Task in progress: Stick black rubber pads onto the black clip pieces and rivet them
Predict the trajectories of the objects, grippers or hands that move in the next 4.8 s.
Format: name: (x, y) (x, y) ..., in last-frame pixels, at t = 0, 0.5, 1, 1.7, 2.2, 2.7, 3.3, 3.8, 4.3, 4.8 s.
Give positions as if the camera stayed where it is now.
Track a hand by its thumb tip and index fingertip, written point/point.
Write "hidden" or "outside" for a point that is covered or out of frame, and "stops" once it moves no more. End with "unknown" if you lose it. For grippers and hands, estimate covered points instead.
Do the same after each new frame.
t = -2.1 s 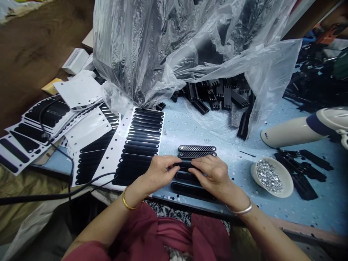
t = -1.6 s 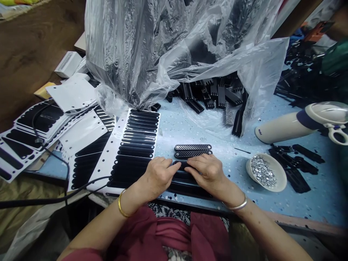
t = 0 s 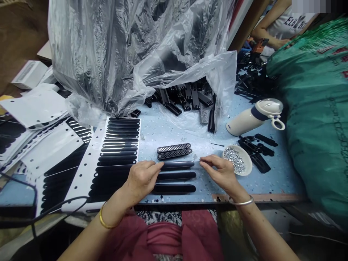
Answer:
white sheet of black rubber pads: (109, 162) (111, 165) (118, 184) (120, 185) (115, 176) (110, 166) stops
black rubber pad: hidden hidden (103, 217) (100, 218) (144, 177) (155, 210) (188, 176) (189, 161) (175, 158) (171, 158)
left hand: (157, 168)/(164, 165) (70, 216)/(74, 222) (87, 229)/(93, 222) (83, 224)/(95, 212) unknown
right hand: (202, 160)/(201, 161) (114, 212)/(100, 208) (118, 213)/(114, 213) (99, 206)/(93, 208) (123, 187)/(125, 180) (156, 215)/(157, 215) (196, 182)/(193, 179) (194, 163)/(191, 161) (191, 161)/(189, 159) (182, 159)/(178, 158)

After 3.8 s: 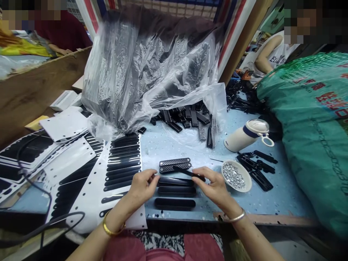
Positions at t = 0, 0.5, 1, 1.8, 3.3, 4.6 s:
black rubber pad: (189, 173) (177, 171) (174, 171) (173, 172) (175, 170) (181, 173)
black plastic clip piece: (174, 168) (174, 168) (174, 174) (173, 174) (175, 173) (181, 176)
left hand: (158, 175)/(160, 175) (159, 173)/(163, 167) (160, 174)/(163, 172) (159, 174)/(163, 171) (159, 172)/(165, 170) (177, 173)/(180, 178)
right hand: (194, 176)/(191, 174) (191, 174)/(189, 172) (183, 172)/(179, 170) (180, 171)/(178, 171) (198, 170)/(193, 170) (188, 175)/(185, 171)

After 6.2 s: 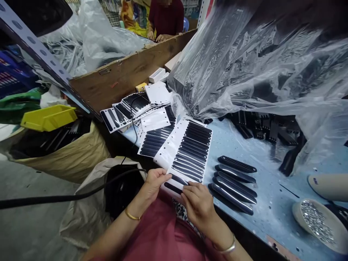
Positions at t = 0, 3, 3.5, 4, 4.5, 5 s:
white sheet of black rubber pads: (185, 158) (196, 151) stops
black rubber pad: (182, 182) hidden hidden (249, 193) (253, 189) (267, 174)

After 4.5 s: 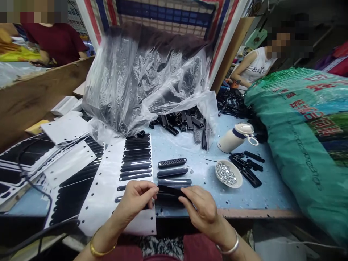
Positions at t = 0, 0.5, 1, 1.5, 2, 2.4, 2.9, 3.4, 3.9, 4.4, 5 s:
black rubber pad: (171, 191) (186, 164) (188, 161) (173, 164) (172, 164) (172, 164) (171, 163) (170, 163) (171, 162) (174, 164) hidden
black plastic clip piece: (172, 162) (172, 162) (172, 162) (173, 166) (172, 166) (172, 166) (171, 165) (170, 165) (171, 165) (174, 166) (173, 174)
left hand: (161, 188)/(159, 196) (156, 172)/(157, 170) (156, 168)/(158, 166) (159, 168)/(162, 164) (160, 167)/(162, 163) (160, 167)/(162, 164) (159, 165)/(164, 164) (161, 165)/(165, 165) (161, 164)/(165, 164) (160, 166)/(164, 166) (170, 173)/(176, 166)
right hand: (184, 197)/(179, 192) (189, 166)/(186, 166) (191, 164)/(188, 160) (179, 164)/(176, 161) (177, 164)/(175, 162) (176, 165)/(174, 163) (176, 164)/(174, 163) (176, 164)/(174, 162) (181, 162)/(176, 162) (186, 161)/(186, 167) (174, 168)/(176, 172)

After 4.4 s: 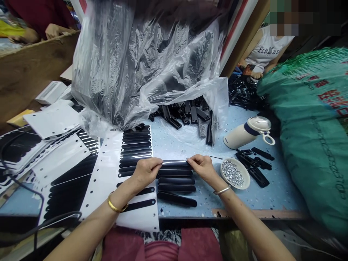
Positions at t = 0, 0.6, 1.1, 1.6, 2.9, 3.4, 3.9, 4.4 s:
black plastic clip piece: (175, 165) (174, 172) (177, 167) (174, 170) (175, 169) (177, 168) (175, 169) (182, 166)
left hand: (160, 164)/(164, 165) (170, 171)/(178, 164) (170, 170)/(177, 165) (168, 174)/(175, 166) (168, 179)/(175, 170) (170, 180)/(176, 171) (171, 180)/(177, 171) (175, 183)/(178, 171)
right hand: (188, 159)/(188, 165) (175, 166)/(177, 169) (185, 163)/(179, 163) (179, 166)/(179, 169) (180, 183)/(178, 170) (179, 184)/(176, 175) (200, 165)/(193, 155) (208, 189)/(202, 183)

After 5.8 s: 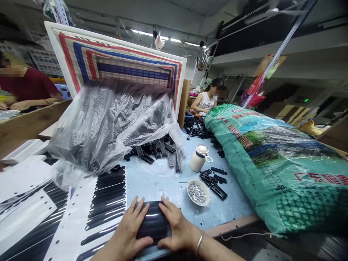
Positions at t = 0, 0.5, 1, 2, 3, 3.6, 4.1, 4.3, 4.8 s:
black plastic clip piece: (152, 205) (150, 201) (151, 205) (153, 187) (151, 185) (151, 188) (151, 188) (151, 188) (155, 190)
black plastic clip piece: (152, 212) (149, 208) (150, 213) (151, 199) (150, 196) (148, 196) (149, 195) (149, 194) (154, 195)
black plastic clip piece: (152, 220) (148, 216) (149, 221) (149, 206) (149, 205) (147, 206) (149, 201) (149, 200) (154, 201)
black plastic clip piece: (152, 227) (148, 224) (148, 229) (148, 212) (149, 212) (146, 213) (149, 208) (149, 206) (153, 209)
black plastic clip piece: (152, 234) (147, 232) (148, 237) (156, 223) stops
left hand: (149, 239)/(150, 204) (134, 246)/(139, 202) (133, 244)/(142, 202) (142, 192)/(139, 197) (140, 198)/(139, 190) (138, 203)/(136, 192) (137, 205)/(134, 210) (133, 194)/(132, 186) (140, 186)/(144, 183)
right hand: (160, 252)/(159, 205) (161, 237)/(163, 196) (162, 237)/(162, 202) (158, 191)/(164, 202) (154, 189)/(157, 184) (156, 187)/(156, 186) (164, 206)/(166, 206) (164, 201)/(166, 194) (170, 191)/(166, 188)

